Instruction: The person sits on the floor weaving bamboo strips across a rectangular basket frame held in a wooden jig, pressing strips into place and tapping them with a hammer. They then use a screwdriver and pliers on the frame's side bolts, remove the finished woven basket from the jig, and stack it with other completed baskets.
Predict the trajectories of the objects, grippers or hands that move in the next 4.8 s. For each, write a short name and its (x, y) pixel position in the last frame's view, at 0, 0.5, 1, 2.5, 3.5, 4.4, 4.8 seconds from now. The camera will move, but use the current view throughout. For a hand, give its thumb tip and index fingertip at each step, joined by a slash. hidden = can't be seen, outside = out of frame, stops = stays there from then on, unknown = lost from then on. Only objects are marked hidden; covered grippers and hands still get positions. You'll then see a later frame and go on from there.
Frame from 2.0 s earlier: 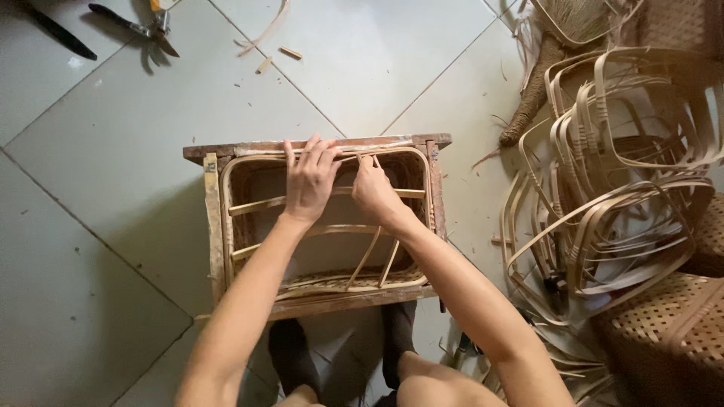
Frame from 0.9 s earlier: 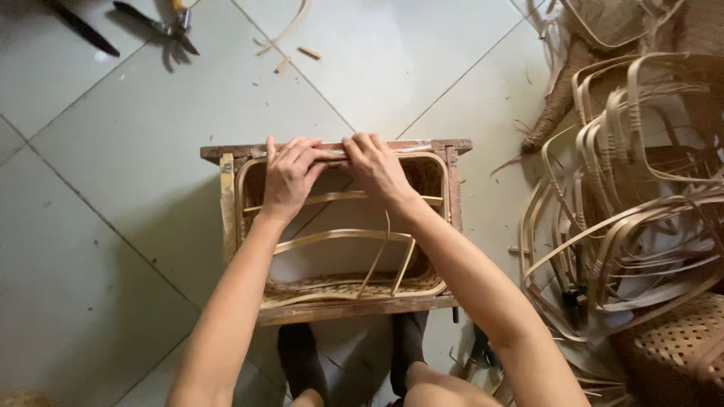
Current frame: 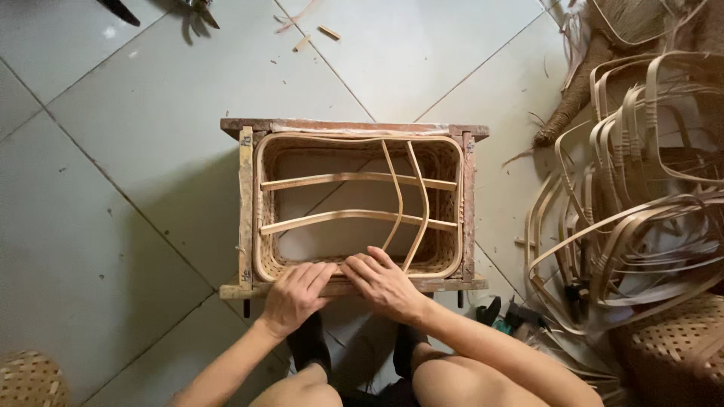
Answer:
wooden jig with basket frame: (356, 209) (335, 212) (324, 228) (360, 224) (347, 219) (349, 227) (358, 225)
short bamboo strip: hidden hidden (531, 192) (378, 234) (366, 247) (381, 205) (381, 205)
short bamboo strip: hidden hidden hidden hidden hidden (518, 168) (399, 234)
left hand: (326, 300)/(332, 264) (313, 304)/(317, 272) (328, 316)/(326, 285) (352, 207)/(339, 186) (336, 153)/(340, 151) (301, 163)/(303, 152) (315, 161)/(315, 153)
right hand: (361, 287)/(344, 262) (352, 298)/(340, 272) (515, 199)/(537, 188) (367, 172)/(372, 174) (354, 175)/(360, 172) (515, 176)/(526, 160) (392, 155)/(375, 154)

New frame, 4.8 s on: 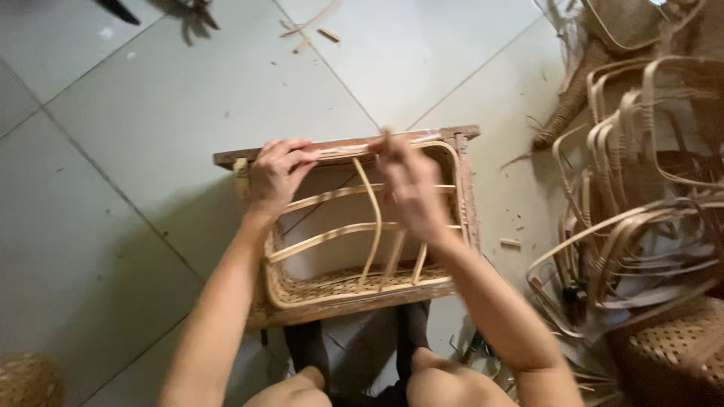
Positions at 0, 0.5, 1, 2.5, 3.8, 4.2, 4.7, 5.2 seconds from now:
wooden jig with basket frame: (356, 226) (365, 223) (366, 225) (366, 215) (369, 213) (365, 218) (358, 222) (356, 218)
hammer: hidden (548, 305) (406, 183) (423, 170) (424, 174) (436, 168) (480, 184) (471, 169)
short bamboo strip: (398, 235) (353, 247) (358, 236) (353, 219) stops
left hand: (314, 162)/(314, 154) (318, 161)/(317, 154) (318, 162)/(318, 155) (280, 279)/(260, 245) (284, 282)/(265, 249) (282, 283)/(262, 250) (274, 280)/(254, 255) (271, 277)/(251, 251)
right hand: (392, 157)/(374, 155) (341, 170)/(343, 172) (342, 181)/(346, 179) (537, 299)/(532, 287) (409, 204)/(401, 173) (455, 207)/(457, 179) (489, 220)/(501, 195) (481, 209)/(491, 182)

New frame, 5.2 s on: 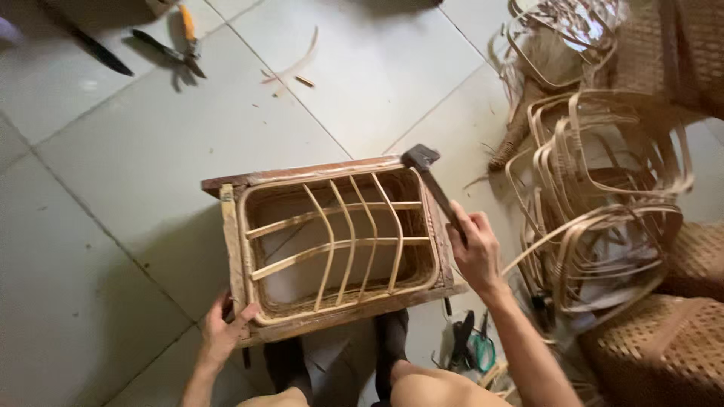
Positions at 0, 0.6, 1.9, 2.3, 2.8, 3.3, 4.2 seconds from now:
hammer: (437, 190) (477, 286) (369, 326) (306, 329) (290, 284) (315, 192) (460, 221)
left hand: (254, 306)/(233, 283) (255, 306)/(235, 283) (229, 296)/(239, 283) (223, 294)/(236, 278) (232, 295)/(244, 279) (265, 299)/(247, 278) (253, 304)/(235, 283)
right hand: (449, 226)/(455, 201) (482, 323)/(489, 303) (410, 344)/(392, 318) (361, 336)/(335, 314) (341, 301)/(321, 275) (351, 219)/(337, 198) (467, 253)/(473, 228)

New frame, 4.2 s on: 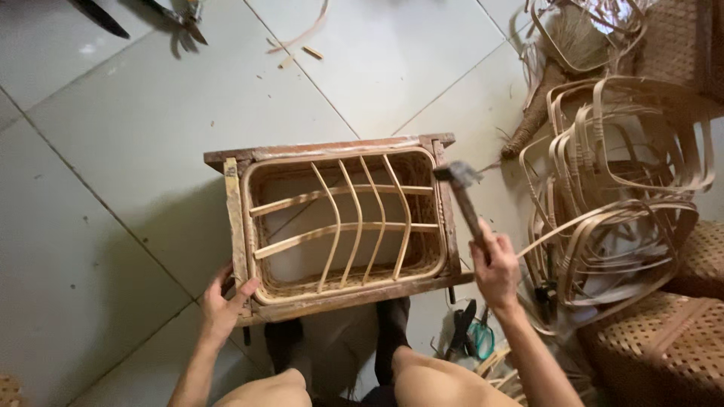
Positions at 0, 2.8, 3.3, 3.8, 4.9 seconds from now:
wooden jig with basket frame: (343, 228) (42, 118) stops
hammer: (468, 209) hidden hidden hidden (454, 147)
left hand: (253, 284)/(236, 262) (243, 188)/(245, 173) outside outside (274, 212)/(277, 204)

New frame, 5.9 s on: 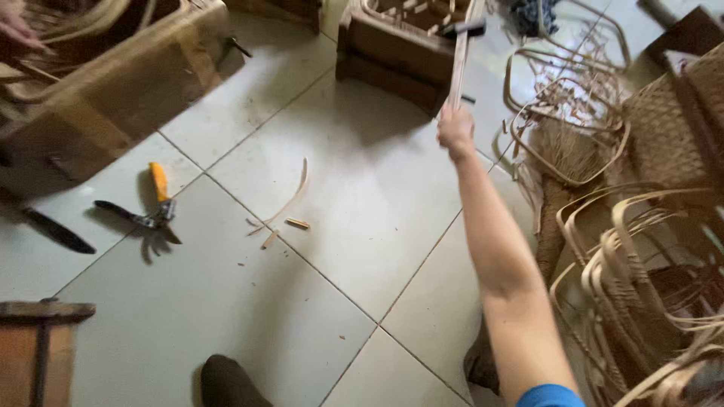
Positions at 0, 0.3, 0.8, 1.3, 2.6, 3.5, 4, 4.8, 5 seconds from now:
wooden jig with basket frame: (402, 40) (417, 69) (411, 277) (406, 289) (384, 392) (403, 406) (402, 398) outside outside
hammer: (459, 68) (452, 144) (456, 396) outside hidden hidden hidden hidden hidden
bunch of bamboo strips: hidden hidden hidden hidden outside outside outside outside (431, 365)
left hand: outside/(271, 393) (259, 405)/(266, 382) (380, 367)/(389, 318) (370, 363)/(378, 340) outside outside outside outside/(309, 406) outside
right hand: (443, 98)/(443, 112) (434, 181)/(439, 185) (453, 345)/(450, 343) outside outside outside outside (325, 402)/(330, 393) (341, 350)/(339, 351)

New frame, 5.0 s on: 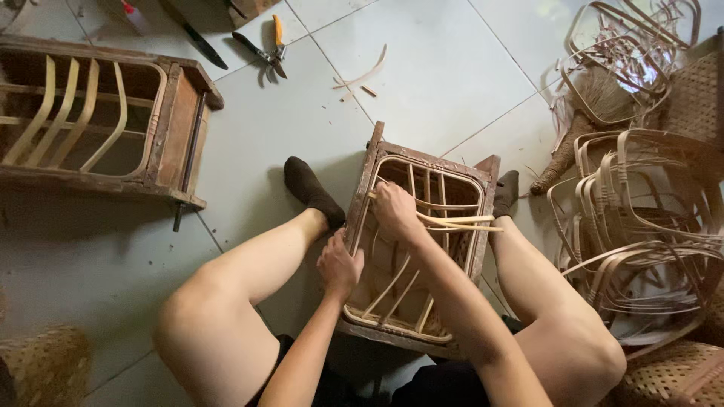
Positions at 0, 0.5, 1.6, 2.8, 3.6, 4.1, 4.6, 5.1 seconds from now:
wooden jig with basket frame: (416, 246) (418, 246) (415, 247) (414, 249) (418, 250) (412, 257) stops
bunch of bamboo strips: (439, 223) (438, 215) (443, 199) (504, 245) (496, 247) (495, 264) (483, 275) (468, 267)
right hand: (376, 194)/(373, 199) (362, 203)/(377, 211) (361, 181)/(378, 182) (442, 174)/(446, 177) (431, 183)/(441, 181) (442, 194)/(446, 198) (437, 203)/(441, 204) (407, 205)/(404, 202)

